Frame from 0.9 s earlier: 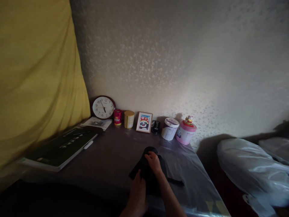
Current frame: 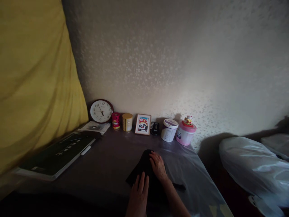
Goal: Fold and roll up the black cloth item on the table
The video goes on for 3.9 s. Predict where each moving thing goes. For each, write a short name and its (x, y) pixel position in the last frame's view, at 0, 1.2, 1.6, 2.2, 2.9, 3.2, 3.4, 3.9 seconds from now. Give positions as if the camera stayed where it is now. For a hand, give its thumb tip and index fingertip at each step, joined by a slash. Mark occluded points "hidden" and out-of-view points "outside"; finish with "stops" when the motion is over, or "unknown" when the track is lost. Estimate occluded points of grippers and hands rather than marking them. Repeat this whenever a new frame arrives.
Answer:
left hand: (140, 200)/(147, 177) (136, 202)/(142, 174) (134, 201)/(138, 172) (134, 202)/(139, 173) (138, 202)/(140, 179) (137, 201)/(140, 179) (134, 205)/(137, 184) (140, 201)/(145, 178)
right hand: (152, 158)/(149, 154) (170, 168)/(168, 169) (165, 163)/(164, 168) (166, 166)/(165, 173) (149, 154)/(148, 156) (145, 155)/(145, 155) (142, 157)/(141, 158) (139, 162)/(136, 164)

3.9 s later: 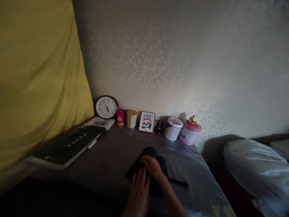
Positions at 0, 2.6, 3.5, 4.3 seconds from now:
black folding umbrella fabric bundle: (148, 170) (154, 171) (154, 173) (153, 170)
left hand: (144, 196)/(149, 174) (140, 197)/(144, 169) (142, 197)/(144, 170) (145, 198)/(148, 177)
right hand: (143, 159)/(140, 160) (168, 173)/(164, 168) (153, 159)/(154, 155) (142, 162)/(140, 165)

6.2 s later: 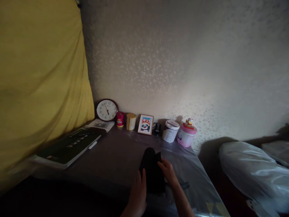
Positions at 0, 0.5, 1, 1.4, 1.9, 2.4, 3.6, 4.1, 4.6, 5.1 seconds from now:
left hand: (137, 197)/(143, 171) (140, 190)/(143, 172) (138, 195)/(139, 178) (138, 194)/(140, 174) (138, 195)/(139, 177) (138, 195)/(140, 176) (146, 179)/(148, 182) (141, 187)/(145, 172) (136, 195)/(142, 172) (137, 195)/(142, 171)
right hand: (158, 162)/(157, 162) (146, 157)/(147, 154) (143, 160)/(141, 159) (148, 161)/(148, 158) (148, 167)/(144, 165) (146, 161)/(141, 160) (140, 161)/(138, 161) (142, 162)/(140, 162) (148, 150)/(146, 152) (164, 168)/(163, 169)

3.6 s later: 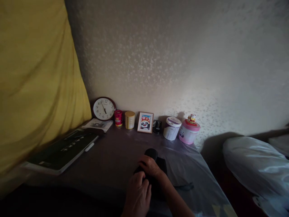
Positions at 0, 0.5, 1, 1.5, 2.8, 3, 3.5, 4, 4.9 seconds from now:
left hand: (147, 184)/(148, 188) (142, 190)/(145, 174) (137, 200)/(142, 174) (137, 200)/(142, 174) (139, 195)/(143, 177) (137, 198)/(139, 179) (140, 195)/(147, 176) (136, 196)/(144, 174) (135, 191)/(138, 163)
right hand: (140, 163)/(138, 163) (142, 165)/(139, 165) (148, 150)/(146, 152) (166, 169)/(164, 169) (145, 160)/(146, 157) (144, 162)/(143, 158) (143, 165)/(140, 163) (149, 155)/(145, 152) unknown

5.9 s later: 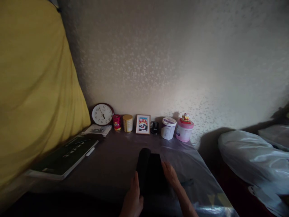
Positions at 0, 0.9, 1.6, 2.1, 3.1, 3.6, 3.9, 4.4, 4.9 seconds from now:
left hand: (136, 196)/(136, 173) (137, 196)/(138, 172) (137, 197)/(136, 180) (139, 191)/(141, 175) (138, 191)/(140, 172) (135, 199)/(137, 172) (136, 198)/(138, 173) (137, 193)/(136, 171) (134, 196)/(137, 173)
right hand: (162, 163)/(159, 164) (149, 158)/(149, 155) (138, 164)/(136, 159) (136, 166)/(132, 166) (162, 155)/(161, 155) (156, 167)/(157, 162) (145, 163)/(147, 157) (139, 164)/(140, 160) (137, 165)/(135, 167)

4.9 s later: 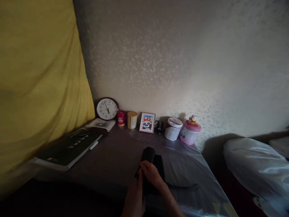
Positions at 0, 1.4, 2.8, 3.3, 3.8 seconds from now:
left hand: (137, 196)/(140, 172) (138, 196)/(140, 174) (140, 195)/(142, 175) (147, 184)/(144, 171) unknown
right hand: (142, 164)/(139, 166) (161, 168)/(162, 167) (143, 172)/(142, 169) (144, 178)/(140, 179) (147, 176)/(143, 177)

